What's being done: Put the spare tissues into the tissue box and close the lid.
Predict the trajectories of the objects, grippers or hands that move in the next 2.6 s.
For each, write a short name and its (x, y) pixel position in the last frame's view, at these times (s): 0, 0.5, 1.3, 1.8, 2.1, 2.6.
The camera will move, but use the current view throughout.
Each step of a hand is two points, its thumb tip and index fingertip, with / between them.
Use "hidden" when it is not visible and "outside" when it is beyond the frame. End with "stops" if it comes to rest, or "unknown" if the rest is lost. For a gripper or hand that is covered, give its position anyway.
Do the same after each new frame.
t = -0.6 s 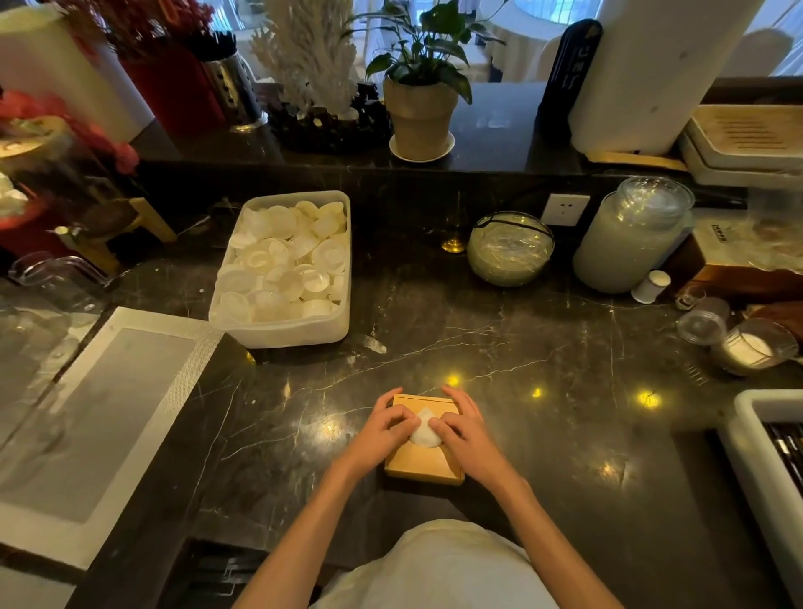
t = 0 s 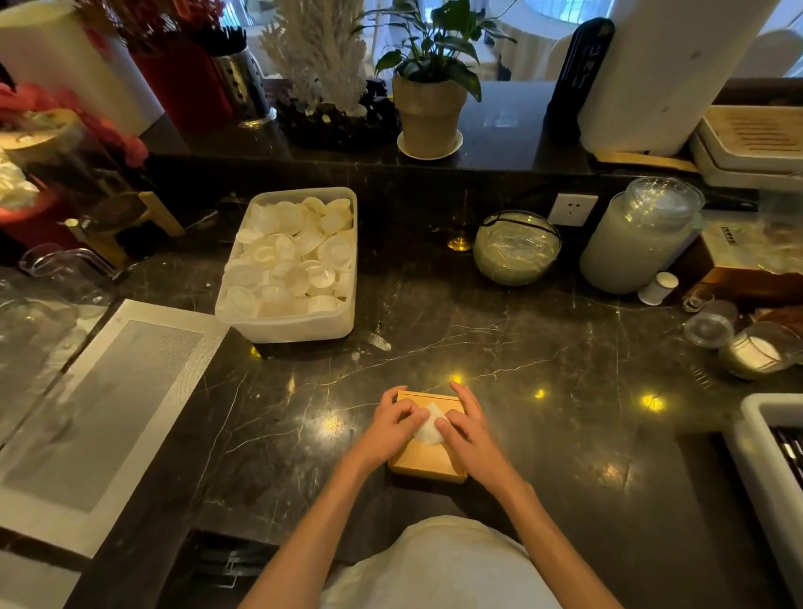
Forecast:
square wooden tissue box: (429, 437) (430, 437) (430, 437) (433, 417) (446, 344) (439, 273)
left hand: (427, 412)/(426, 424) (429, 414)/(427, 424) (410, 399)/(402, 376) (401, 391)/(413, 388) (418, 315)/(431, 329) (411, 255)/(429, 269)
right hand: (438, 421)/(440, 443) (441, 415)/(437, 432) (458, 407)/(453, 393) (475, 400)/(448, 397) (484, 324)/(451, 329) (473, 255)/(446, 262)

